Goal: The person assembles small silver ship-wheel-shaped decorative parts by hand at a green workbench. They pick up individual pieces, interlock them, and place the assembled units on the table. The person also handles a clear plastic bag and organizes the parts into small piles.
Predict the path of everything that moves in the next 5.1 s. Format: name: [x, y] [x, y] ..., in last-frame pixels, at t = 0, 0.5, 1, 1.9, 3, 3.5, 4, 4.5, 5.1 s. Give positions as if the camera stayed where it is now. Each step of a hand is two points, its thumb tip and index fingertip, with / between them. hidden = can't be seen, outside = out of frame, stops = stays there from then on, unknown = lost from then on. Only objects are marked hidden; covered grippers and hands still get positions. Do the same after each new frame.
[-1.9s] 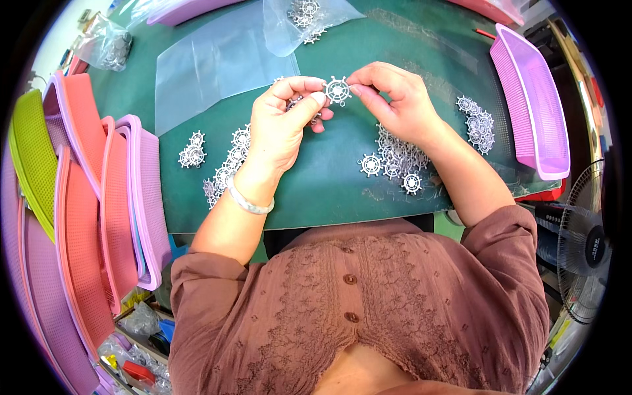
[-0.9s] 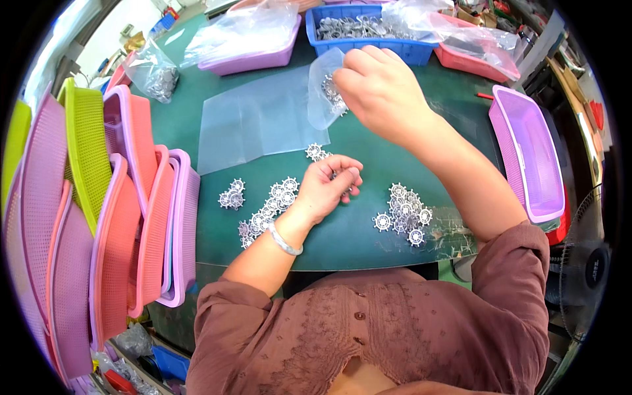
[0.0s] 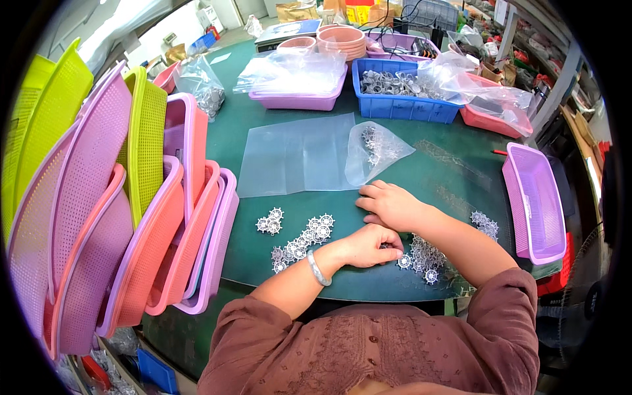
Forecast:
silver ship-wheel charm: [377, 196] [396, 198] [388, 203] [391, 203] [392, 203] [391, 201] [391, 202] [386, 199] hidden
left hand: [398, 255]/[399, 253] [386, 213]/[388, 213] [385, 210]/[386, 205] [385, 211]/[383, 204] stops
right hand: [368, 219]/[362, 203] [403, 195]/[396, 190] [398, 205]/[396, 188] [397, 208]/[394, 199] [400, 205]/[396, 197] [399, 205]/[395, 198] [396, 204]/[395, 198] [399, 199]/[396, 193] [392, 208]/[390, 197]

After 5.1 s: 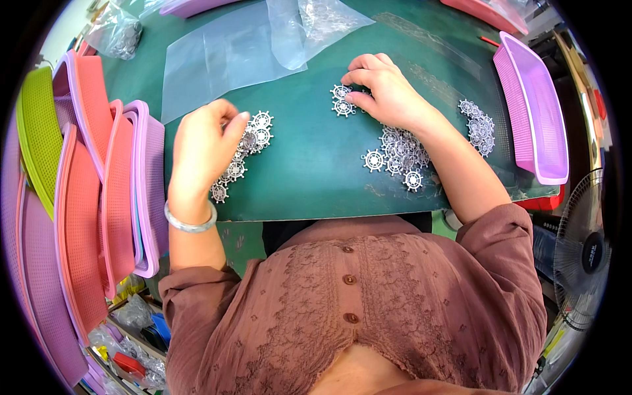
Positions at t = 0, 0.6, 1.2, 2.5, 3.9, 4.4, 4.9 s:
silver ship-wheel charm: [341, 93] [342, 95] [339, 95] [343, 68] [350, 75] stops
handful of silver ship-wheel charms: hidden hidden hidden [310, 81] [322, 82] stops
left hand: [245, 118]/[236, 119] [336, 96]/[326, 92] [336, 101]/[328, 85] [336, 76]/[335, 70] [334, 81]/[335, 74] [335, 84]/[334, 77] [339, 84]/[335, 78]
right hand: [351, 95]/[347, 81] [352, 94]/[351, 87] [349, 97]/[347, 86] [359, 75]/[363, 69] [357, 87]/[352, 68] [356, 85]/[352, 73] [358, 84]/[355, 74]

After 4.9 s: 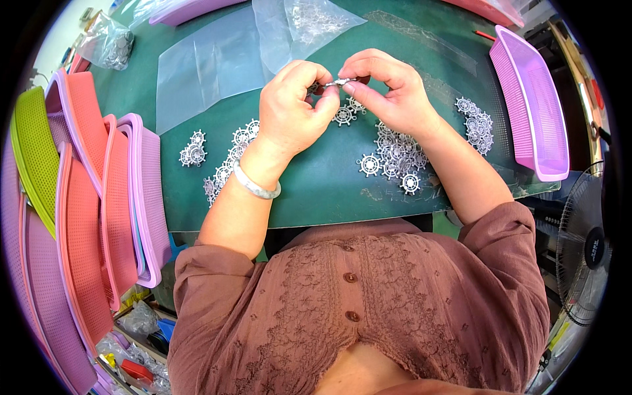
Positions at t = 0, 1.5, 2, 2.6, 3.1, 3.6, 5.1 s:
silver ship-wheel charm: [343, 116] [343, 116] [343, 116] [343, 116] [343, 116] [343, 116] [339, 71]
left hand: [332, 88]/[326, 82] [335, 87]/[331, 78] [331, 87]/[330, 79] [337, 85]/[330, 74] [330, 84]/[326, 80] [241, 145]/[229, 143] [327, 78]/[334, 71]
right hand: [350, 87]/[347, 77] [351, 82]/[346, 73] [349, 87]/[343, 71] [355, 81]/[346, 71] [353, 83]/[343, 70] [352, 124]/[338, 105] [354, 79]/[349, 65]

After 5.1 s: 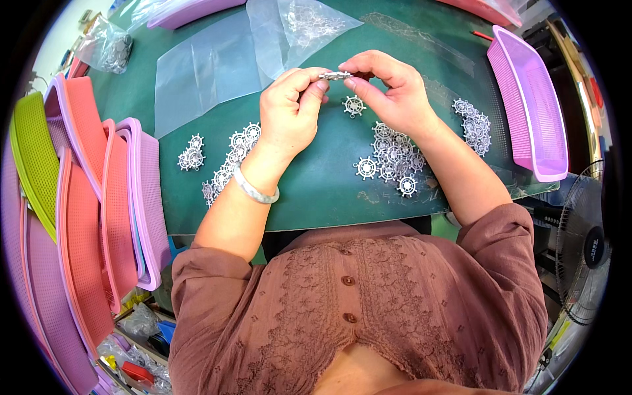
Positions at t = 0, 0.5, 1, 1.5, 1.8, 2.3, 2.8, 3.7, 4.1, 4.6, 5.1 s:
right hand: [351, 82]/[345, 69] [347, 87]/[343, 72] [350, 85]/[343, 75] [349, 84]/[341, 75] [349, 84]/[341, 73] [347, 86]/[343, 73] [347, 89]/[344, 78] stops

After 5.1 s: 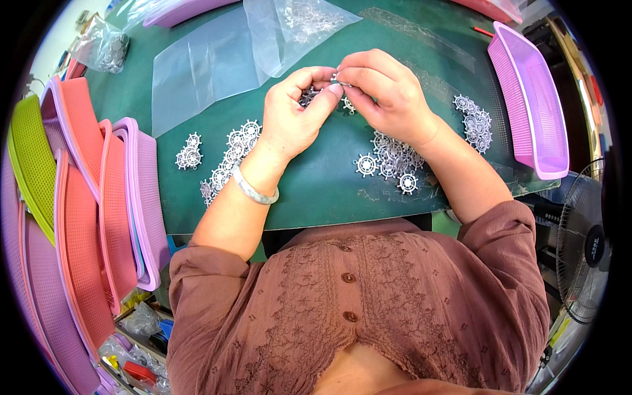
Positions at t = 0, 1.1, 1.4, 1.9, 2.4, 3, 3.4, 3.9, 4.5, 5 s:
silver ship-wheel charm: [340, 80] [339, 81] [339, 81] [339, 81] [340, 80] [339, 76] [341, 79] [289, 117] hidden hidden
silver ship-wheel charm: [351, 104] [351, 104] [351, 104] [351, 104] [351, 104] [351, 104] [351, 104] [352, 101] [334, 91] [337, 89]
right hand: [348, 90]/[344, 78] [347, 91]/[343, 80] [347, 91]/[343, 78] [347, 91]/[343, 79] [345, 88]/[342, 77] [350, 83]/[348, 71] [347, 86]/[343, 73] [363, 108]/[355, 87] [349, 96]/[344, 80] [347, 92]/[344, 82]

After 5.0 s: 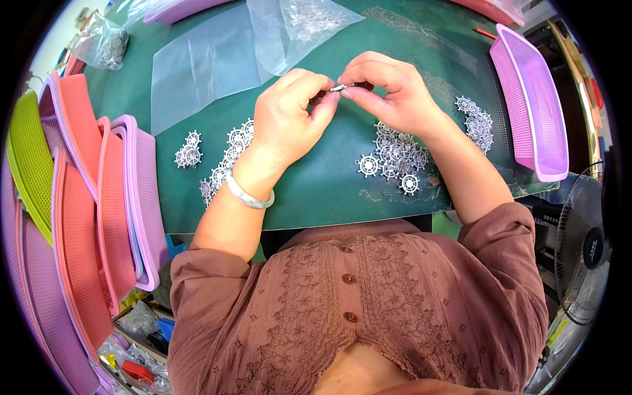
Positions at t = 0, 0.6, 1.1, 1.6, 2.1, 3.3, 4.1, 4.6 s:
silver ship-wheel charm: [341, 88] [347, 80] [350, 82] [349, 78] [349, 80] [355, 85] [354, 84] [347, 87]
right hand: [350, 92]/[347, 81] [351, 84]/[348, 74] [352, 86]/[348, 77] [351, 86]/[344, 76] [350, 88]/[342, 78] [346, 91]/[337, 82] stops

